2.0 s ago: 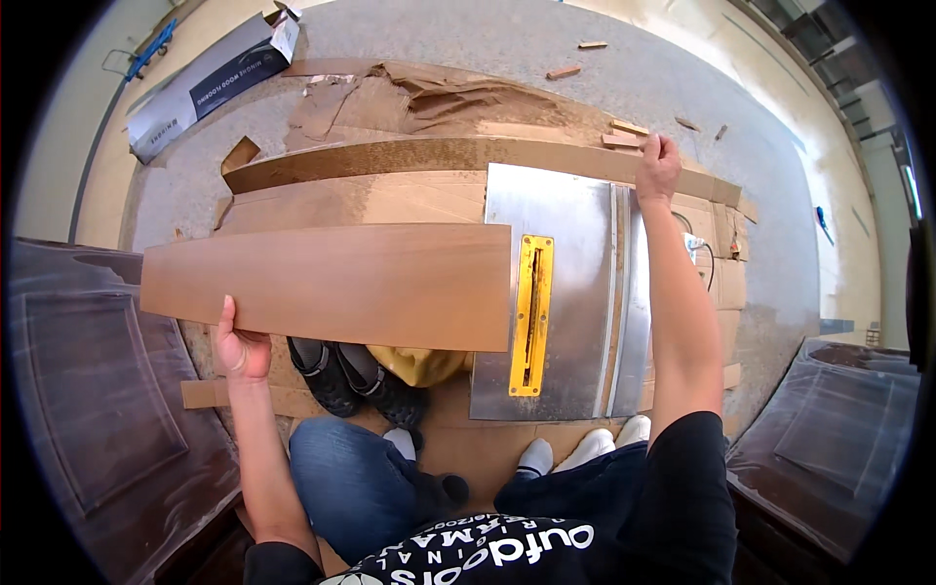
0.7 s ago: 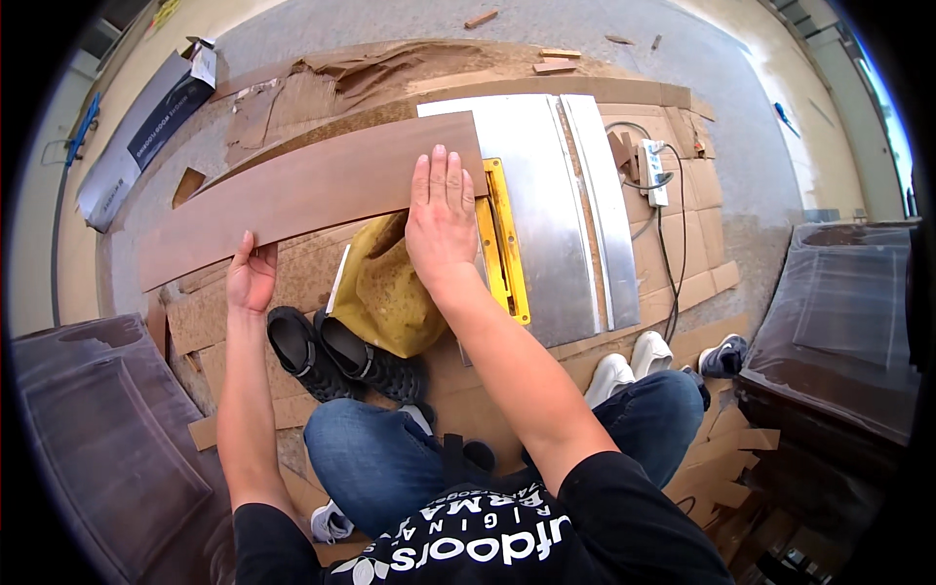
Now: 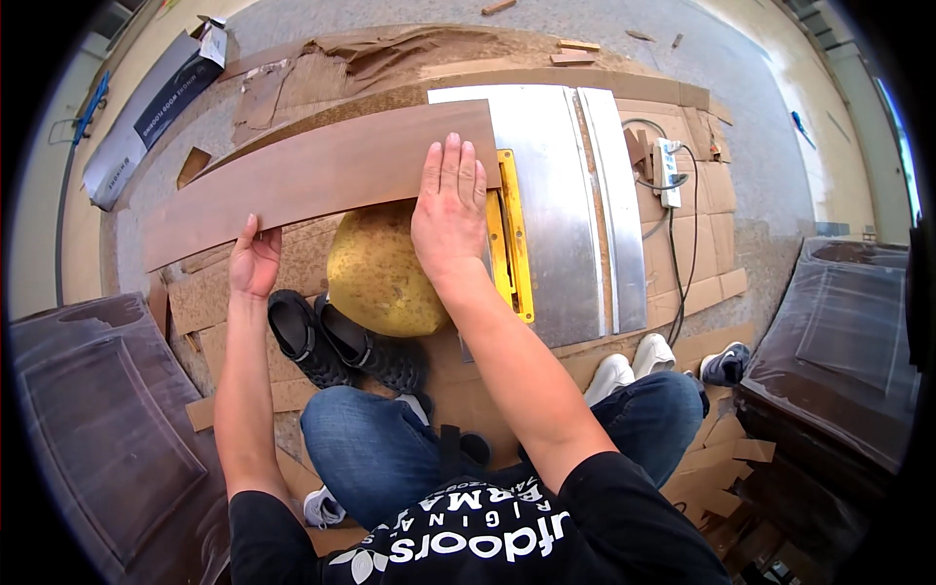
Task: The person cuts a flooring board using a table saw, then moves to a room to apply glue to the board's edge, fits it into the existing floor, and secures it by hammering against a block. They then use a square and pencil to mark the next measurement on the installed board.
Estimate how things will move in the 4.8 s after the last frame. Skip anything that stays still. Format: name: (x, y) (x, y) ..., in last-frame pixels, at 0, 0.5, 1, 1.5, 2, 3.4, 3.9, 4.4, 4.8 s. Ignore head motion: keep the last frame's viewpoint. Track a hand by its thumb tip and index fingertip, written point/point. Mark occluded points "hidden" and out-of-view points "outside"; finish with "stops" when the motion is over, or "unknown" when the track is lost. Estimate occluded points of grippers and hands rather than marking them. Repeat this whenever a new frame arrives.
long brown wooden flooring board: (312, 174) (311, 178) (310, 180) (310, 181) (313, 184) (313, 190) (315, 193) stops
left hand: (250, 221)/(255, 213) (250, 221)/(253, 213) (250, 225)/(253, 218) (249, 228)/(253, 218) (250, 233)/(253, 221) (249, 239)/(252, 227) (249, 243)/(252, 230) (249, 248)/(252, 233) (250, 251)/(252, 235)

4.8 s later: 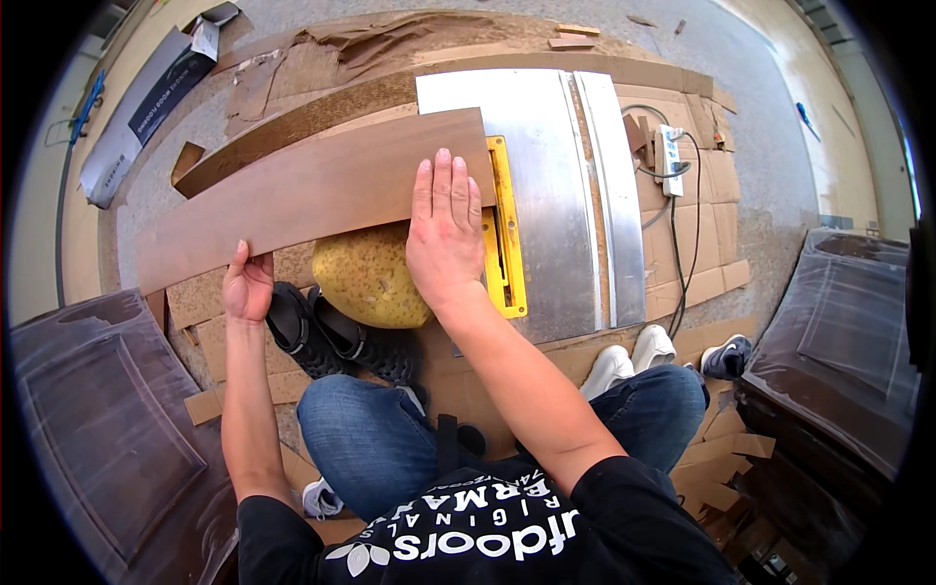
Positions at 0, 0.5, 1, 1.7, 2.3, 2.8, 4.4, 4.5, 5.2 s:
long brown wooden flooring board: (304, 192) (304, 199) (305, 207) (309, 218) (307, 219) (306, 209) (307, 229) (305, 225) (307, 219)
left hand: (241, 246)/(243, 230) (242, 253)/(245, 236) (244, 261)/(245, 243) (245, 272)/(248, 254) (245, 271)/(247, 254) (244, 262)/(247, 245) (246, 277)/(248, 260) (245, 275)/(247, 258) (246, 269)/(248, 252)

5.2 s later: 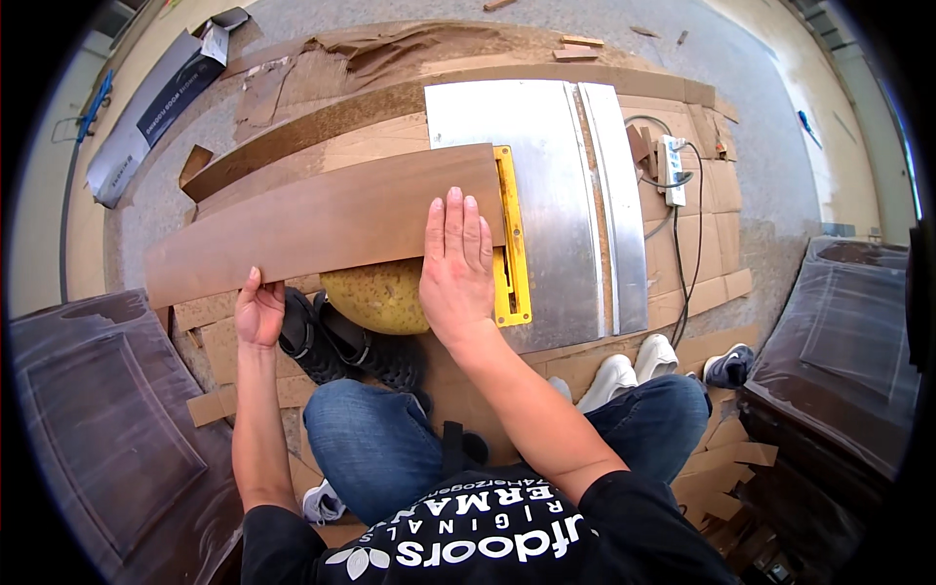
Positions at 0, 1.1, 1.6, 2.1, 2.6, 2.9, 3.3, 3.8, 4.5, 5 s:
long brown wooden flooring board: (316, 224) (317, 240) (316, 246) (318, 251) (320, 257) (321, 261) stops
left hand: (253, 272)/(255, 256) (254, 288)/(257, 270) (255, 294)/(258, 276) (256, 299)/(259, 279) (255, 305)/(260, 285) (256, 307)/(261, 288) stops
right hand: (441, 251)/(443, 203) (442, 268)/(446, 221) (443, 275)/(448, 229) (446, 283)/(447, 236) (447, 289)/(447, 243) unknown

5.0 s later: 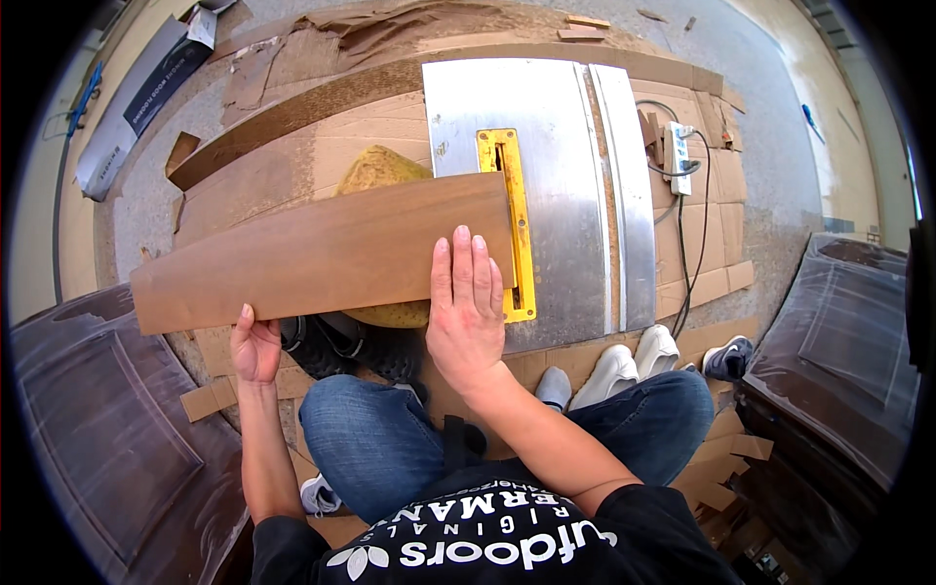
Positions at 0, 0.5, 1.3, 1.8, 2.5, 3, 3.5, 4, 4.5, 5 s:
long brown wooden flooring board: (312, 257) (311, 262) (311, 267) (312, 270) (311, 272) (312, 271) (312, 272) (313, 261) (310, 306) (289, 259)
left hand: (244, 309)/(249, 287) (244, 313)/(250, 291) (247, 317)/(250, 294) (246, 319)/(248, 298) (245, 323)/(247, 298) (246, 323)/(246, 298) (247, 321)/(248, 298) (248, 312)/(250, 290) (254, 349)/(252, 321) (196, 339)/(197, 303)

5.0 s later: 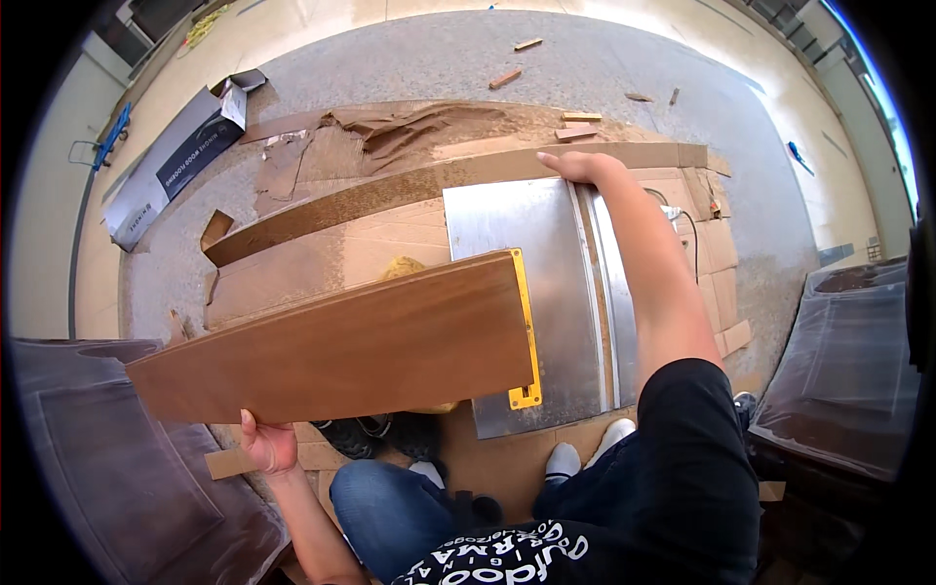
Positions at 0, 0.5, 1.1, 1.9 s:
long brown wooden flooring board: (329, 355) (220, 565) hidden hidden
left hand: (245, 414)/(246, 385) (132, 550)/(124, 496) unknown
right hand: (544, 137)/(561, 155) (776, 285)/(692, 324) unknown

